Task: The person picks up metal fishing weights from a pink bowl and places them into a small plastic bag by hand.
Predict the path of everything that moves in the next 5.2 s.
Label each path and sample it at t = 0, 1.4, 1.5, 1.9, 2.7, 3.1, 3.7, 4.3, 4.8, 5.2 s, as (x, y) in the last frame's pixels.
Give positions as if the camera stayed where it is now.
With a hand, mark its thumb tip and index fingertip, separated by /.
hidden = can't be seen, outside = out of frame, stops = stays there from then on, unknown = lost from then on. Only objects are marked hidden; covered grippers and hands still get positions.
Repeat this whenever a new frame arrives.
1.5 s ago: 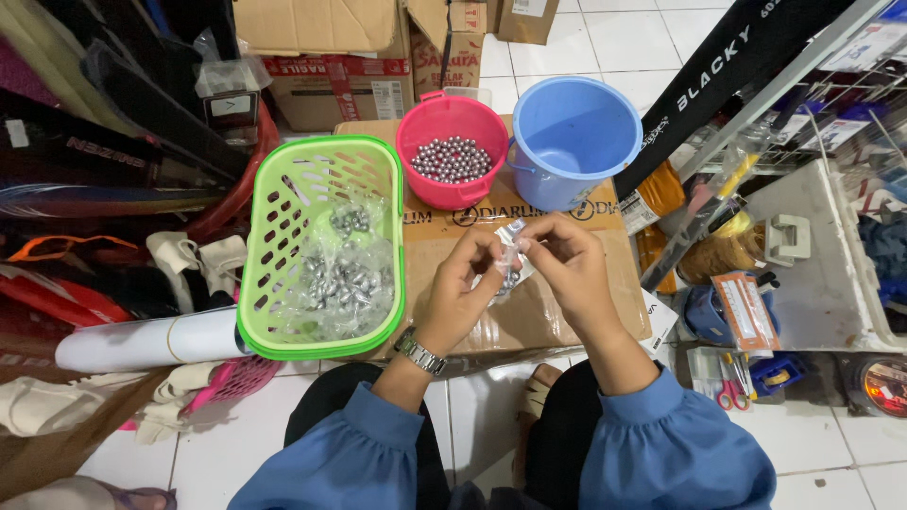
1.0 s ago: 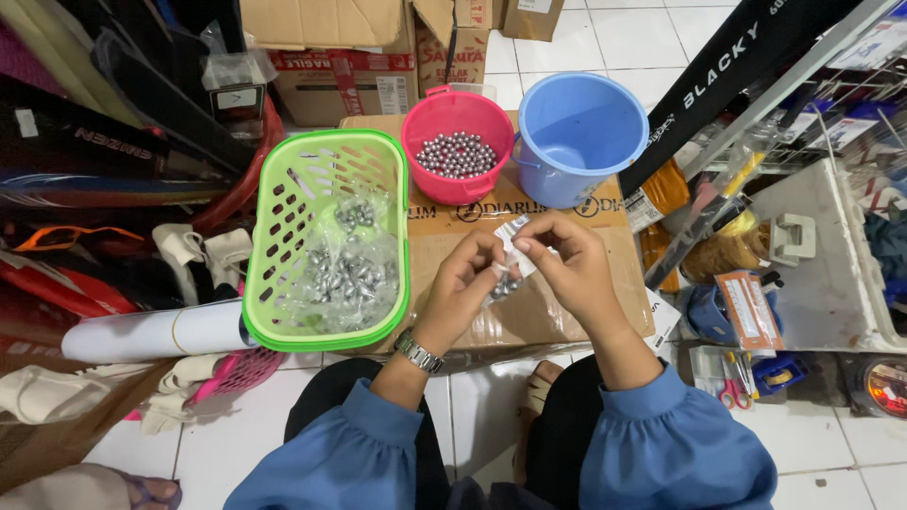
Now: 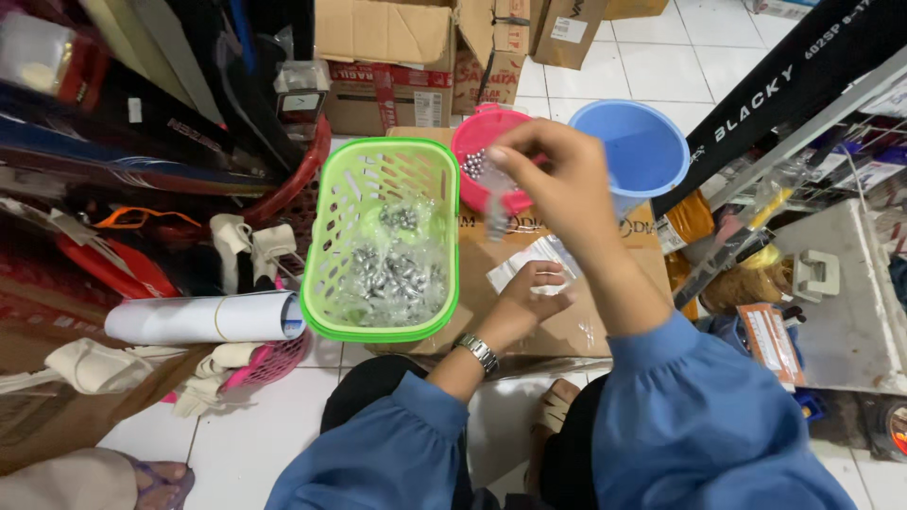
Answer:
small knotted plastic bag of metal weights: (496, 210) (415, 217) stops
small clear plastic bag: hidden (540, 252) (541, 250) (547, 248) (545, 254) (553, 250) (584, 227) (565, 236) (550, 254) (552, 255)
left hand: (570, 298)/(558, 267) (510, 253)/(508, 238) (510, 253)/(505, 237) (558, 262)/(549, 235) (538, 243)/(543, 239) (542, 253)/(536, 245) (542, 247)/(543, 239) (546, 255)/(539, 248) (539, 257)/(537, 258) (550, 259)/(536, 238)
right hand: (487, 152)/(494, 148) (578, 260)/(576, 268) (576, 257)/(575, 262) (568, 251)/(565, 250) (557, 273)/(540, 244) (604, 215)/(557, 250) (629, 217)/(634, 220) (540, 278)/(551, 258) (558, 264)/(565, 260) (565, 258)/(568, 256)

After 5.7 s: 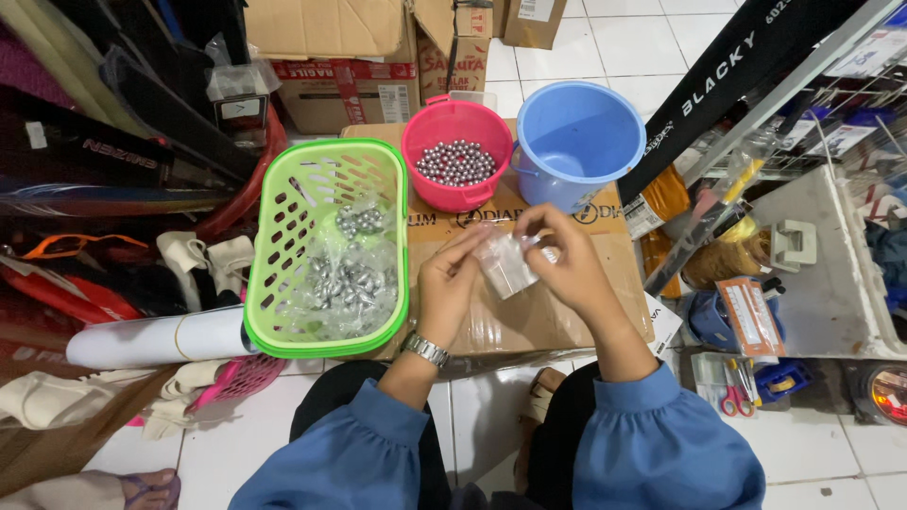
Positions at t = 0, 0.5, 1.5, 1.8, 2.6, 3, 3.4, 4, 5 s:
small clear plastic bag: (502, 248) (488, 259) (482, 261) (478, 262) (473, 237) (473, 244) (473, 246) (477, 239) (477, 247)
left hand: (477, 252)/(489, 227) (470, 256)/(488, 236) (480, 264)/(491, 266) (478, 265)/(490, 265) (479, 252)/(481, 224) (481, 252)/(485, 240) (480, 254)/(483, 236) (479, 249)/(486, 225) (479, 249)/(482, 238)
right hand: (523, 249)/(515, 224) (504, 263)/(503, 258) (428, 179)/(423, 157) (427, 184)/(430, 161) (440, 178)/(435, 171) (438, 173)/(437, 172) (432, 178)/(434, 171) (437, 195)/(439, 187) (434, 155)/(437, 147)

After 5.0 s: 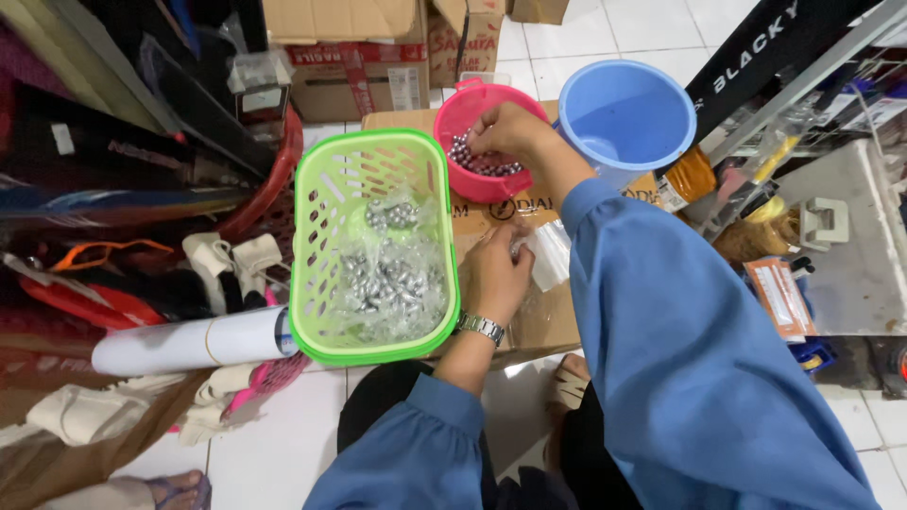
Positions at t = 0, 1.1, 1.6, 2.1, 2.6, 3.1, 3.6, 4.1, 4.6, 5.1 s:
handful of round metal fishing weights: (478, 143) (475, 143) (546, 211) (554, 225) (554, 233) (550, 227) (546, 229) (531, 226) (536, 229) (530, 234)
left hand: (523, 247)/(526, 235) (523, 253)/(524, 241) (534, 258)/(526, 250) (547, 263)/(533, 239) (544, 268)/(533, 241) (544, 262)/(529, 241) (541, 262)/(525, 242) stops
right hand: (467, 149)/(469, 140) (467, 149)/(466, 139) (523, 232)/(529, 220) (525, 246)/(535, 229) (535, 244)/(529, 236) (530, 238)/(522, 229) (534, 232)/(523, 227) (517, 231)/(512, 226) (526, 228)/(514, 228) (532, 229)/(517, 231)

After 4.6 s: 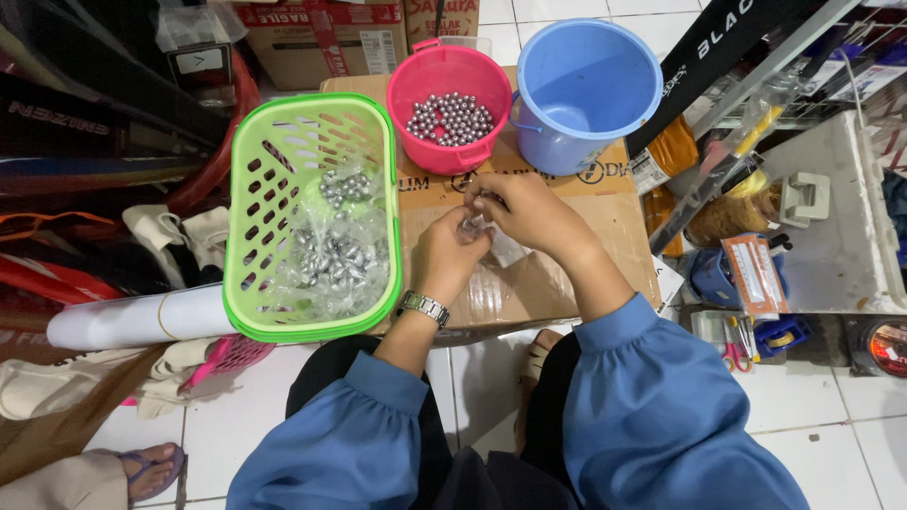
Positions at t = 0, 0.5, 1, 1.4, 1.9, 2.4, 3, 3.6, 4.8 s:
right hand: (478, 197)/(467, 197) (483, 198)/(470, 201) (485, 208)/(478, 181) (469, 210)/(476, 190) (466, 212)/(476, 195) (471, 199)/(470, 179) (471, 184)/(468, 175) (461, 203)/(466, 185) (470, 176)/(445, 172)

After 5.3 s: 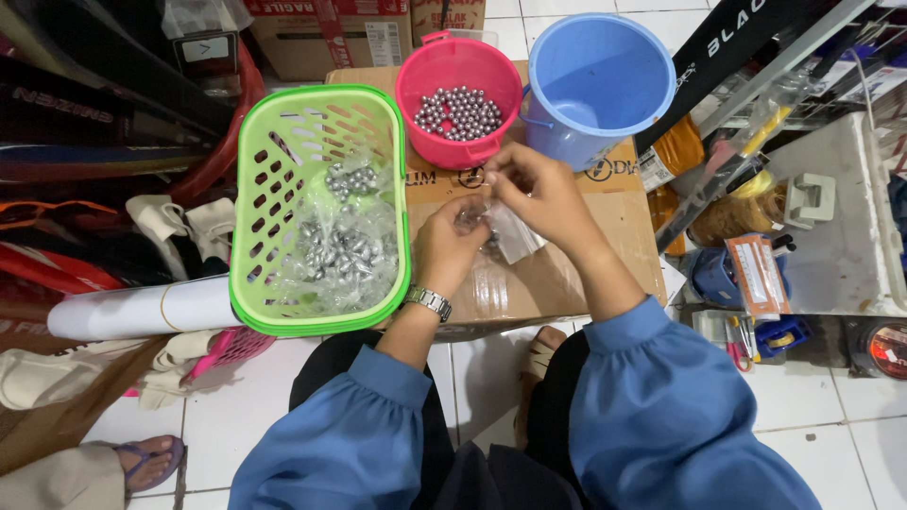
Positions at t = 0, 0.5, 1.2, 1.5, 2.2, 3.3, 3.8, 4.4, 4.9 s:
small clear plastic bag: (479, 227) (473, 214) (475, 214) (481, 217) (502, 230) (549, 208) (521, 231) (512, 218) (511, 242)
handful of round metal fishing weights: (490, 244) (484, 234) hidden hidden (513, 248) (562, 207) (531, 239) (517, 225) (517, 251)
left hand: (489, 223)/(482, 203) (482, 212)/(477, 199) (485, 218)/(482, 199) (494, 223)/(489, 197) (490, 224)/(493, 194) (488, 199)/(494, 197) (471, 194)/(466, 185) (513, 217)/(483, 185) (492, 204)/(494, 193)
right hand: (489, 180)/(486, 167) (437, 106)/(429, 101) (430, 107)/(434, 97) (496, 210)/(494, 197) (511, 200)/(501, 223) (530, 233)/(513, 227) (542, 231)/(528, 225) (528, 223)/(526, 217) (520, 239)/(518, 236)

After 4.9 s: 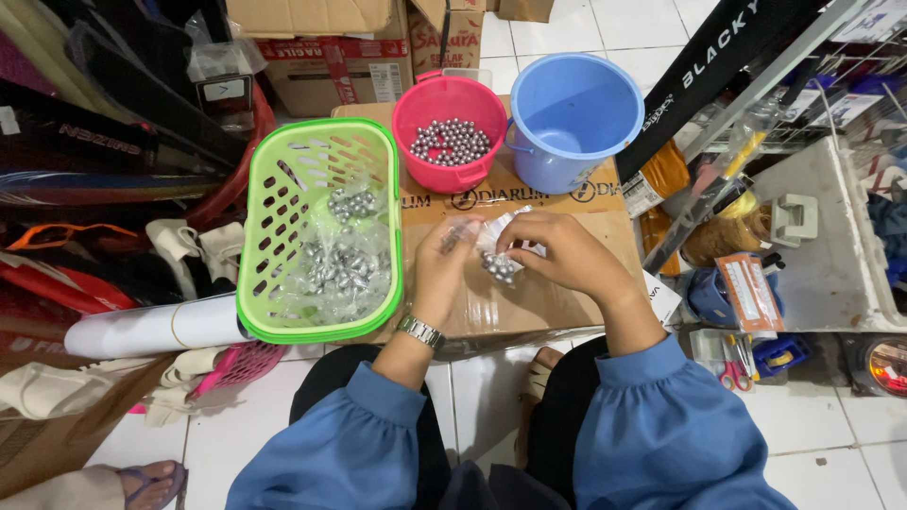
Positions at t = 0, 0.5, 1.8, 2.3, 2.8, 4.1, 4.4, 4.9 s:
small clear plastic bag: (495, 258) (489, 253) (498, 245) (497, 243) (505, 255) (494, 253) (499, 249) (490, 235)
handful of round metal fishing weights: (500, 266) (492, 260) (499, 251) (498, 250) (508, 262) (495, 259) (502, 255) (492, 241)
left hand: (477, 224)/(480, 214) (487, 240)/(491, 225) (490, 238)/(497, 227) (497, 236)/(499, 214) (500, 249)/(497, 237) (480, 239)/(469, 223) (492, 242)/(487, 237) (479, 243)/(476, 237)
right hand: (502, 255)/(500, 252) (496, 264)/(506, 255) (493, 234)/(495, 222) (497, 233)/(494, 225) (500, 251)/(500, 236) (493, 234)/(493, 231) (499, 226)/(501, 222) (480, 245)/(476, 220)

